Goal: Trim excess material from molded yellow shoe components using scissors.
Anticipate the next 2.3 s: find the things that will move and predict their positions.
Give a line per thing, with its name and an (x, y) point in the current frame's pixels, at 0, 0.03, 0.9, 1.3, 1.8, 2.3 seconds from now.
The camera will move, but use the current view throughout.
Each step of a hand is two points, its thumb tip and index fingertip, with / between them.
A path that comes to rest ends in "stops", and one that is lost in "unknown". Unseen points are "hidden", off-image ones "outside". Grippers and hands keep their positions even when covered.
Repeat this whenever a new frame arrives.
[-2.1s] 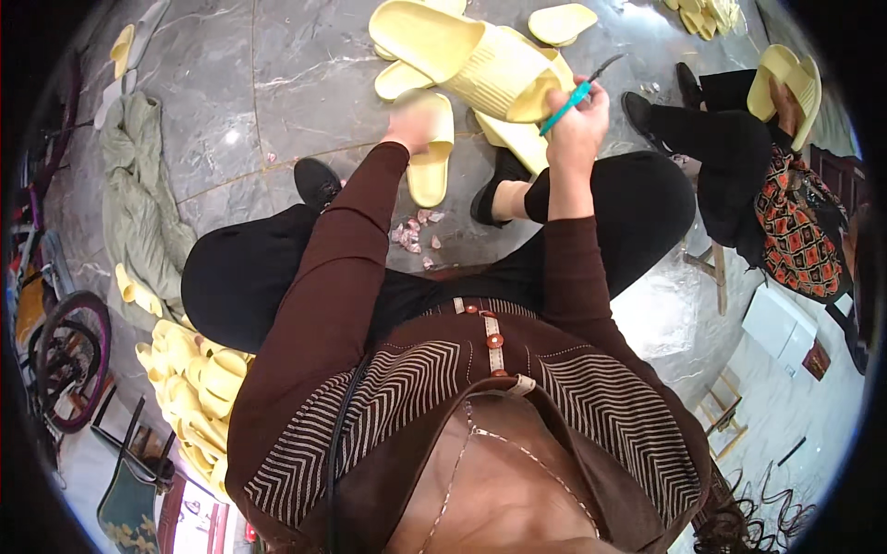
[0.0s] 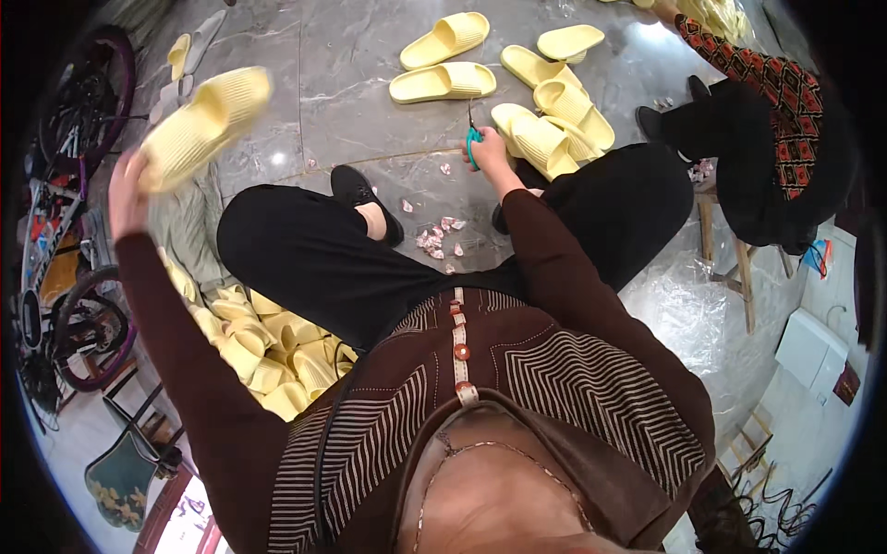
yellow slipper: (208, 122) (186, 140) (190, 297) hidden hidden hidden
yellow slipper: (198, 136) (178, 152) (185, 294) hidden hidden hidden
yellow slipper: (442, 83) (442, 83) (442, 83) (435, 80) (424, 110) (460, 116)
yellow slipper: (445, 40) (445, 40) (445, 40) (445, 40) (445, 40) (421, 76)
teal-handled scissors: (471, 134) (470, 132) (452, 80) (478, 50) (467, 99) (505, 94)
left hand: (148, 154)/(150, 144) (130, 185)/(131, 175) (184, 310)/(181, 310) (263, 101)/(265, 98) (413, 36)/(430, 18) (413, 67)/(410, 51)
right hand: (458, 140)/(467, 130) (459, 139)/(469, 129) (446, 80)/(449, 77) (459, 59)/(469, 50) (458, 104)/(471, 95) (506, 92)/(511, 82)

